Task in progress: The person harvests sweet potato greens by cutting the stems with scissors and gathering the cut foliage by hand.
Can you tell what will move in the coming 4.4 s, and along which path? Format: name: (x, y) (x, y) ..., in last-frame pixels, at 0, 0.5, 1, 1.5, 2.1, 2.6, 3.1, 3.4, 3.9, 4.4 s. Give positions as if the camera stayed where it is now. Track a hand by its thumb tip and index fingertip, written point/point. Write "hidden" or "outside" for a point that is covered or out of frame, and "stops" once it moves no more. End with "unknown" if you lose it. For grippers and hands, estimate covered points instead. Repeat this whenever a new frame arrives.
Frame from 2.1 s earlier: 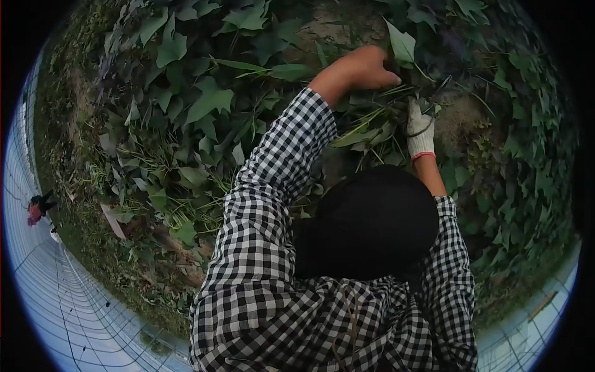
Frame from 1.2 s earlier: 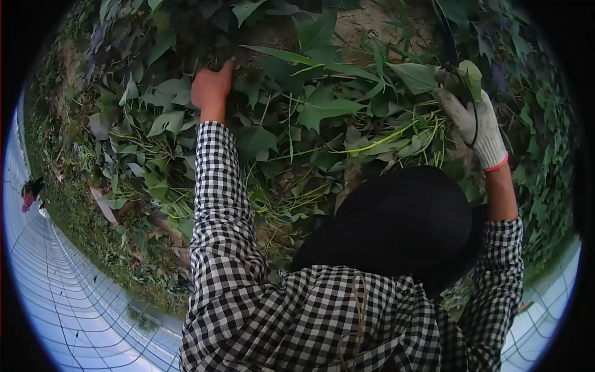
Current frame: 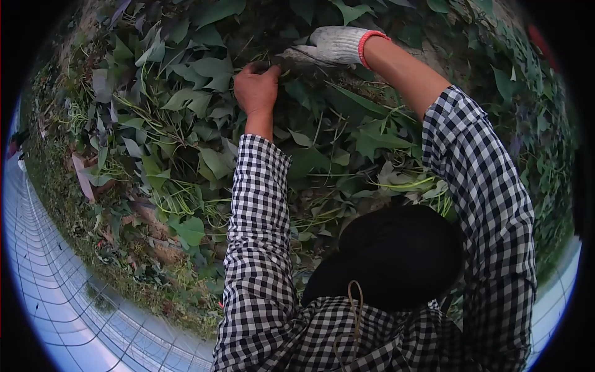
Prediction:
black metal scissors: (291, 55) (300, 44) (292, 53) (387, 74) (425, 180) (402, 156) (383, 61) (347, 70) (370, 74) (531, 177)
sweet potato vine with lobed leaves: (271, 65) (273, 71) (270, 69) (281, 99) (322, 96) (323, 109) (317, 94) (320, 102) (332, 60) (428, 134)
left hand: (278, 67)/(268, 66) (275, 64)/(267, 66) (277, 67)/(266, 65) (226, 104)/(214, 99) (325, 108)/(313, 98) (326, 121)/(315, 109) (341, 130)/(334, 121) (342, 140)/(337, 129) (371, 93)/(350, 62) (420, 193)/(438, 159)
right hand: (288, 51)/(325, 53) (305, 49)/(341, 56) (297, 58)/(295, 53) (408, 94)/(395, 109) (460, 199)/(408, 206) (407, 194)/(404, 177) (399, 84)/(403, 56) (373, 87)/(370, 68) (376, 109)/(385, 78) (520, 182)/(523, 161)

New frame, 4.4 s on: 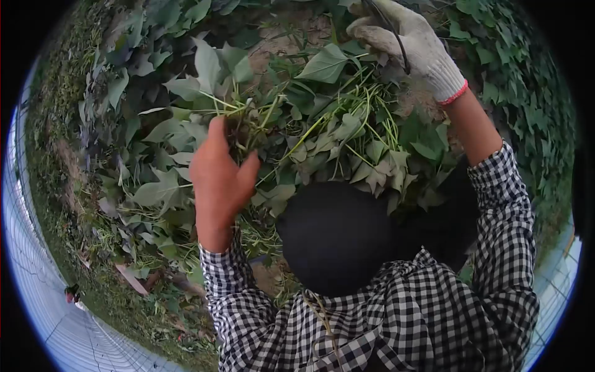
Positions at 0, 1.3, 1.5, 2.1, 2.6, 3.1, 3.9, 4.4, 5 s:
black metal scissors: (377, 11) (553, 127) (540, 117) (508, 97) (447, 158) (442, 227) outside (95, 67) (140, 93)
sweet potato vine with lobed leaves: (237, 107) (359, 96) (361, 82) (349, 89) (349, 89) hidden hidden hidden hidden
left hand: (248, 153)/(232, 120) (367, 114)/(367, 88) (368, 113)/(364, 85) (362, 136)/(372, 106) (365, 129)/(377, 98) (339, 224)/(326, 202) (193, 310)/(194, 301) (91, 141)/(100, 138) (144, 168)/(143, 162)
right hand: (362, 31)/(357, 13) (543, 141)/(531, 122) (530, 137)/(519, 118) (496, 124)/(483, 103) (450, 187)/(450, 160) (442, 259)/(446, 238) unknown

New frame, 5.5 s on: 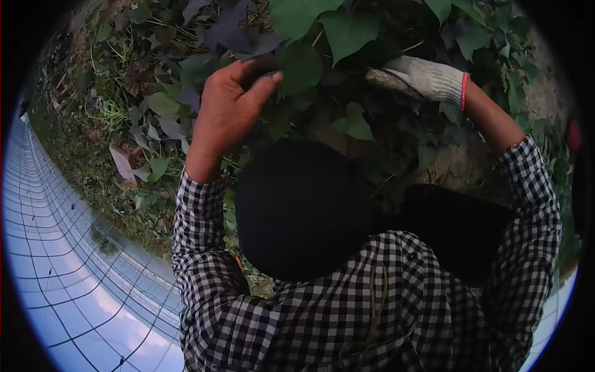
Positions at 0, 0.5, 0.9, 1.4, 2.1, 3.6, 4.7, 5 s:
black metal scissors: (381, 73) (354, 64) (347, 92) (339, 73) (286, 66) (334, 74) hidden hidden
sweet potato vine with a purplish leaf: hidden hidden hidden hidden hidden (271, 55) (480, 62) (500, 213)
left hand: (278, 80)/(276, 65) (260, 72)/(259, 61) (281, 102)/(280, 89) (293, 118)/(294, 110) (259, 58)/(263, 49) (258, 69)/(263, 62) unknown
right hand: (389, 74)/(374, 60) (344, 74)/(351, 80) (342, 98)/(357, 103) (331, 79)/(337, 89) (324, 88)/(309, 93) (339, 75)/(347, 112) (488, 116)/(492, 107) (509, 232)/(507, 231)

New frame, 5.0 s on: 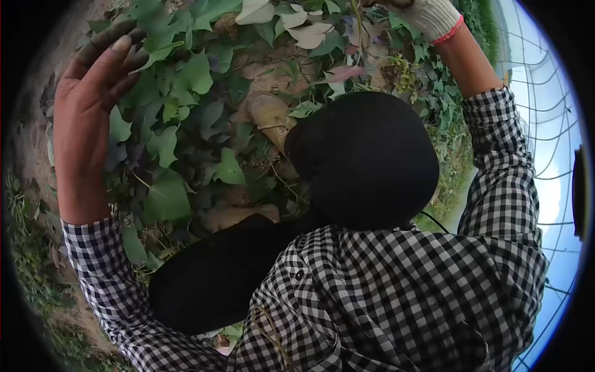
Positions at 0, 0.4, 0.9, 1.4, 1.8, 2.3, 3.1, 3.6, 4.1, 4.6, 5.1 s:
black metal scissors: hidden (439, 124) (431, 142) (417, 152) (352, 153) (137, 179) (141, 123) (119, 187) (119, 210) (121, 197) (107, 198)
sweet potato vine with a purplish leaf: (344, 33) (425, 130) hidden hidden hidden hidden hidden hidden hidden hidden hidden
bunch of leafy sweet potato stems: hidden hidden hidden hidden hidden (86, 245) (81, 249) (98, 231) (99, 237) (93, 234) (89, 238)
left hand: (116, 46)/(126, 32) (249, 69)/(252, 67) (205, 122)/(208, 113) (217, 145)/(219, 138) (176, 130)/(174, 118) (94, 265)/(86, 256) (71, 266)/(64, 263) (118, 229)/(119, 228) (119, 233)/(122, 232) (113, 229)/(112, 221) (107, 220)/(107, 218)
right hand: (375, 24)/(379, 21) (430, 128)/(433, 133) (424, 137)/(422, 143) (411, 144)/(411, 150) (384, 97)/(387, 93) (156, 179)/(153, 150) (150, 117)/(143, 119) (125, 182)/(121, 148) (123, 200)/(113, 185) (127, 184)/(122, 169) (117, 197)/(111, 177)

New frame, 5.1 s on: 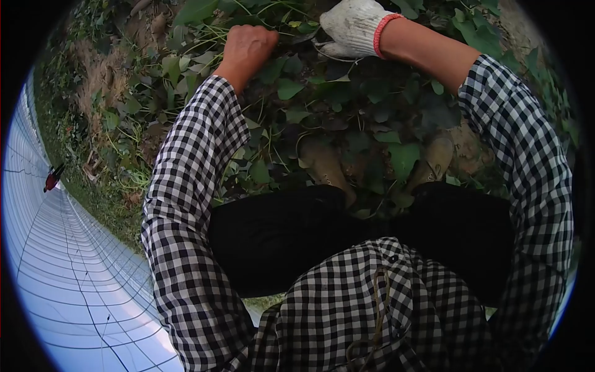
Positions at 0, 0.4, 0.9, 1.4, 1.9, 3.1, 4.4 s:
black metal scissors: (314, 35) (302, 46) (356, 61) (392, 55) (372, 5) (325, 36) (338, 41)
bunch of leafy sweet potato stems: (228, 26) (233, 20) (226, 23) (255, 69) (279, 98) (228, 101) (221, 22)
left hand: (264, 39)/(264, 38) (263, 38)/(262, 39) (226, 22)/(226, 12) (271, 1)/(277, 6) (296, 49)/(300, 61) (348, 176)/(343, 172) (216, 10)/(225, 9)
right hand: (327, 48)/(340, 35) (309, 52)/(326, 37) (363, 56)/(385, 43) (405, 62)/(422, 57) (390, 17)/(392, 8) (350, 52)/(356, 40) (350, 49)/(358, 40)

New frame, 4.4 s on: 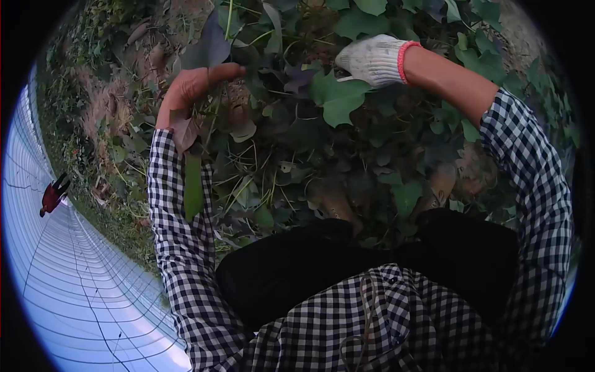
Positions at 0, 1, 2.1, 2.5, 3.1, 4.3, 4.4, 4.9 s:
black metal scissors: (335, 71) (300, 146) (324, 66) (314, 64) (301, 74) (325, 70) (323, 67) (312, 62)
bunch of leafy sweet potato stems: (218, 65) (237, 49) (230, 42) (228, 43) (241, 37) (157, 71) (125, 101) (159, 104)
left hand: (212, 54)/(221, 50) (280, 52)/(300, 43) (228, 58)/(230, 49) (225, 59)/(229, 51) (238, 44)/(244, 32) (126, 74)/(118, 68) (112, 101)/(105, 97) (180, 80)/(177, 68)
right hand: (347, 79)/(354, 67) (314, 146)/(326, 136) (338, 63)/(359, 55) (324, 61)/(346, 51) (310, 76)/(328, 68) (336, 76)/(355, 65) (336, 74)/(358, 64) (316, 66)/(338, 52)

